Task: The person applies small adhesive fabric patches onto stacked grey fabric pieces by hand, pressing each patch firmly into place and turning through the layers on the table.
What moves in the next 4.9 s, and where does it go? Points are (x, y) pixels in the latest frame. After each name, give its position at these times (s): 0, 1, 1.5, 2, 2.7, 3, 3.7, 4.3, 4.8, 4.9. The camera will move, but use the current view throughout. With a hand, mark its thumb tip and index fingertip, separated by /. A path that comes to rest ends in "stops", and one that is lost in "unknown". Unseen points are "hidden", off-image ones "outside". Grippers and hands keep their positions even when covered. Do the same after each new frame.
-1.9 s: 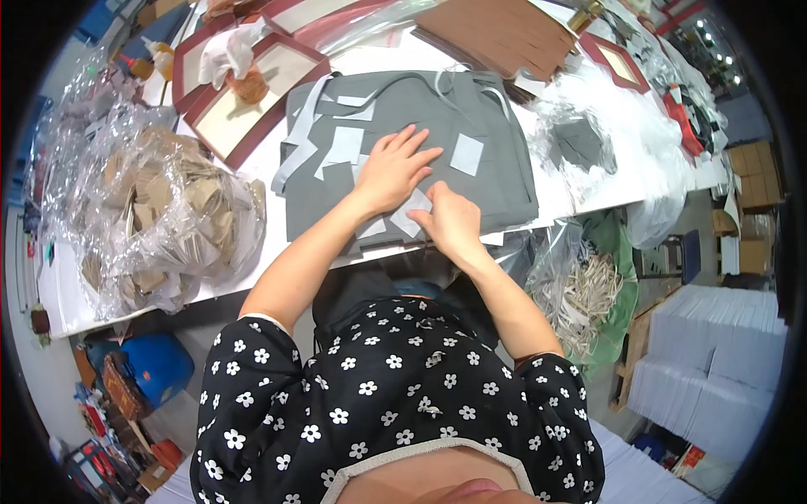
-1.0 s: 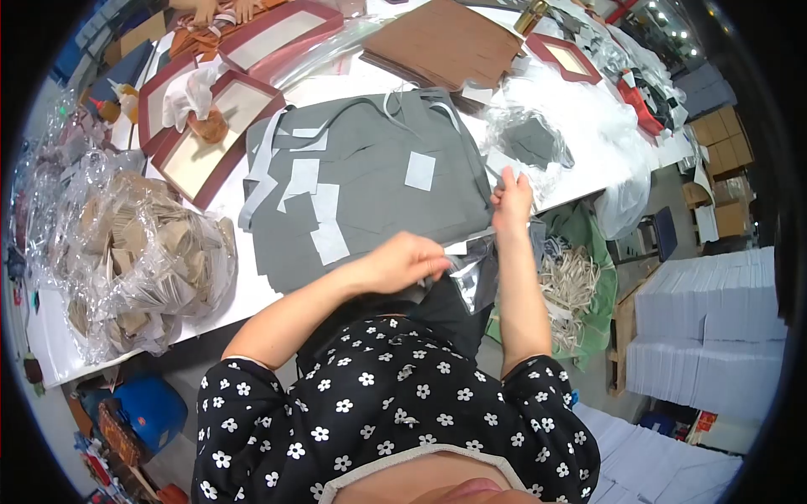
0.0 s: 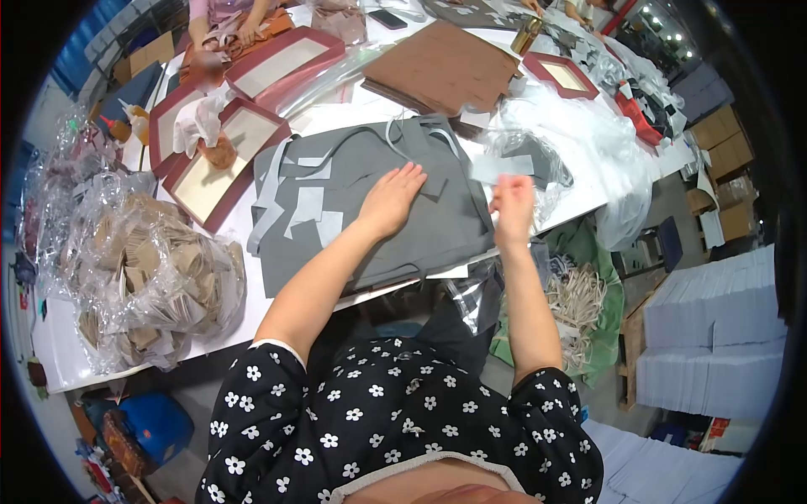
small stack of grey fabric pieces: hidden hidden hidden (441, 216) (446, 211) (453, 218) (437, 203) (466, 222) (431, 225) (440, 225)
left hand: (403, 193)/(421, 173) (428, 216)/(437, 193) (412, 211)/(427, 189) (415, 209)/(435, 189) (430, 239)/(421, 200) (431, 239)/(425, 202) (452, 215)/(439, 202) (428, 283)/(423, 269) (416, 223)/(403, 219) (422, 221)/(409, 218)
right hand: (503, 174)/(504, 186) (443, 213)/(453, 221) (432, 202)/(442, 214) (425, 214)/(438, 217) (444, 204)/(451, 210) (480, 200)/(469, 207) (473, 205)/(465, 201) (471, 223)/(476, 220) (440, 229)/(439, 214) (466, 213)/(468, 206)

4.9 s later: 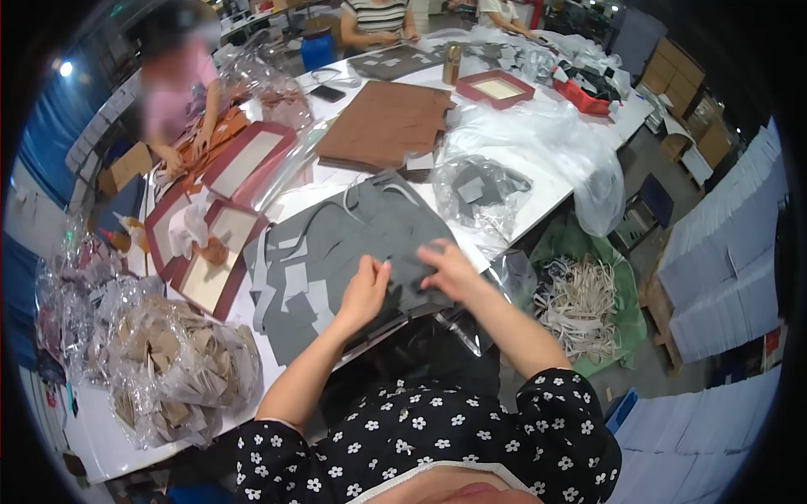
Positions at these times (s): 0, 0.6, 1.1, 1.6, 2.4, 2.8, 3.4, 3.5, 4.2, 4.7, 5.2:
small stack of grey fabric pieces: (414, 267) (486, 186) (486, 186) (486, 186) (486, 186) (486, 186) hidden hidden hidden hidden hidden
small stack of grey fabric pieces: hidden hidden hidden hidden (393, 233) (420, 231) (397, 236) (389, 243) (391, 267) (478, 185) (477, 185)
left hand: (386, 267)/(377, 269) (373, 234)/(371, 212) (367, 233)/(365, 215) (361, 233)/(357, 217) (363, 233)/(362, 212) (365, 233)/(363, 212) (388, 244)/(379, 245) (382, 255)/(372, 259) (369, 253)/(363, 260) (413, 269)/(411, 271) (366, 219)/(354, 197)
right hand: (422, 249)/(427, 242) (415, 219)/(415, 225) (380, 221)/(397, 217) (381, 220)/(401, 209) (376, 215)/(396, 208) (406, 211)/(404, 221) (394, 226)/(392, 222) (383, 232)/(382, 232) (387, 252)/(385, 246) (487, 176)/(486, 175) (382, 188)/(383, 192)

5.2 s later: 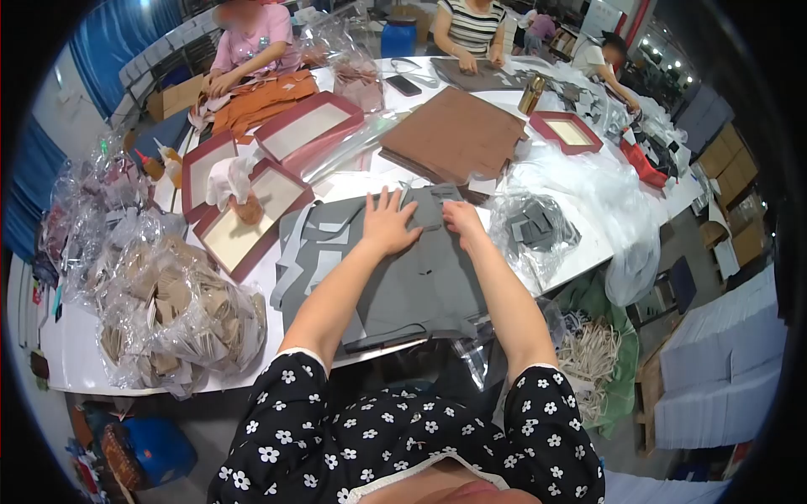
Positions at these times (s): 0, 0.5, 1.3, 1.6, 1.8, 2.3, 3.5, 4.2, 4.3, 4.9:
small stack of grey fabric pieces: hidden (424, 194) (469, 229) (492, 231) (497, 248) (454, 281) (524, 225) (524, 225) (524, 225) hidden
left hand: (418, 228)/(412, 202) (402, 218)/(402, 196) (402, 216)/(398, 194) (406, 217)/(402, 192) (436, 232)/(427, 209) (447, 300)/(450, 290) (383, 268)/(378, 265) (390, 292)/(399, 268) (390, 291)/(397, 267) (387, 288)/(407, 267)
right hand: (442, 201)/(441, 205) (412, 196)/(427, 202) (443, 208)/(445, 215) (506, 217)/(493, 227) (513, 236)/(501, 234) (461, 248)/(452, 252) (465, 254)/(461, 255) (412, 285)/(423, 290) (419, 286)/(428, 287) (403, 280)/(422, 287)

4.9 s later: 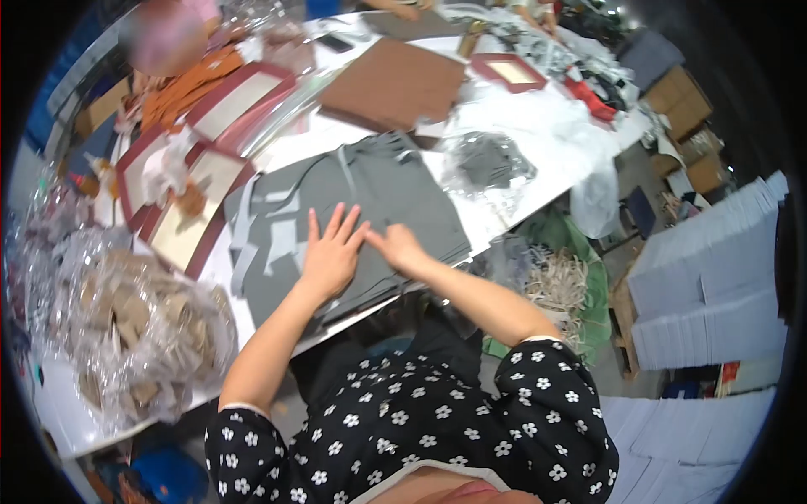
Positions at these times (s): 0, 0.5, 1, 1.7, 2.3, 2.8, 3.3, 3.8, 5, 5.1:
small stack of grey fabric pieces: hidden (381, 232) (399, 249) (436, 245) (388, 209) (449, 180) (364, 227) (388, 251) (487, 155) (487, 159)
left hand: (351, 248)/(369, 222) (353, 247)/(366, 216) (354, 247)/(362, 220) (372, 272)/(364, 241) (393, 220)/(387, 216) (366, 232)/(343, 225) (363, 229)/(356, 228) (372, 273)/(373, 273) (388, 248)/(386, 259) (372, 242)/(371, 251)
right hand: (365, 238)/(385, 241) (364, 258)/(379, 254) (414, 221)/(406, 244) (445, 213)/(438, 220) (401, 198)/(393, 209) (463, 164)/(446, 174) (381, 214)/(371, 216) (426, 177)/(428, 197) (498, 160)/(482, 158) (486, 161)/(475, 159)

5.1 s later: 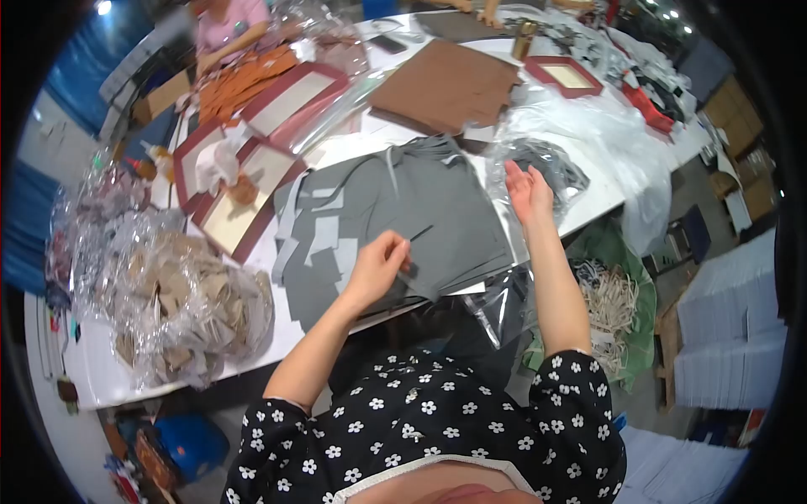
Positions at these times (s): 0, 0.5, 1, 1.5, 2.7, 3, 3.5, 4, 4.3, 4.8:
small stack of grey fabric pieces: hidden (409, 222) (404, 218) (396, 221) (424, 217) (415, 215) (416, 217) (487, 174) (451, 242) (536, 169)
left hand: (405, 244)/(404, 253) (384, 217)/(383, 194) (378, 215)/(379, 194) (374, 218)/(375, 193) (431, 236)/(407, 233) (417, 235)/(399, 218) (417, 235)/(404, 228) (422, 230)/(419, 226) (447, 213)/(442, 219) (481, 238)/(481, 233)
right hand: (531, 168)/(521, 166) (419, 200)/(417, 203) (386, 199)/(406, 201) (380, 191)/(405, 197) (441, 199)/(432, 204) (427, 207)/(424, 207) (404, 222)/(418, 215) (497, 168)/(484, 172) (464, 224)/(445, 221) (553, 161)/(545, 155)

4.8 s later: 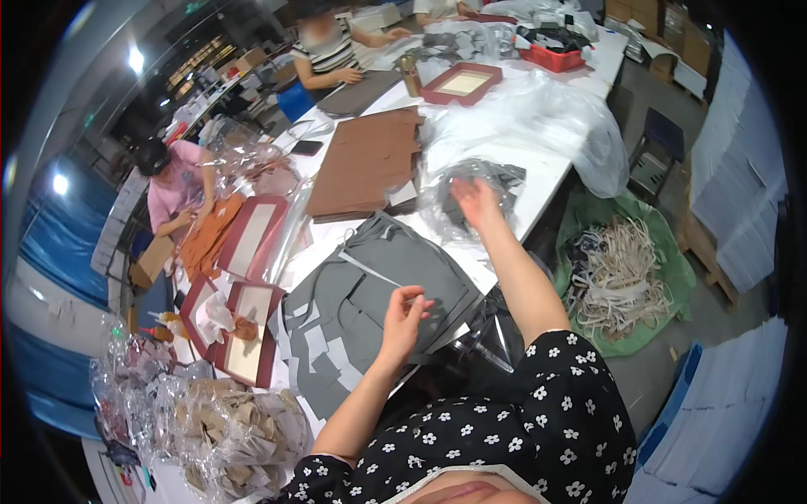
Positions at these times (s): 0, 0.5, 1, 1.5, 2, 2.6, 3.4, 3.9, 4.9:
small stack of grey fabric pieces: hidden hidden hidden hidden (342, 276) (339, 266) (329, 266) (339, 259) (363, 285)
left hand: (421, 296)/(423, 290) (333, 300)/(326, 291) (332, 300)/(318, 285) (328, 301)/(315, 287) (336, 308)/(320, 288) (335, 305)/(313, 287) (334, 301)/(316, 284) (334, 289)/(315, 273) (368, 301)/(364, 286)
right hand: (474, 179)/(467, 177) (467, 201)/(466, 203) (479, 178)/(476, 177) (357, 281)/(356, 285) (341, 259)/(344, 264) (330, 261)/(345, 243) (320, 265)/(342, 260) (327, 260)/(344, 257) (363, 273)/(366, 276)

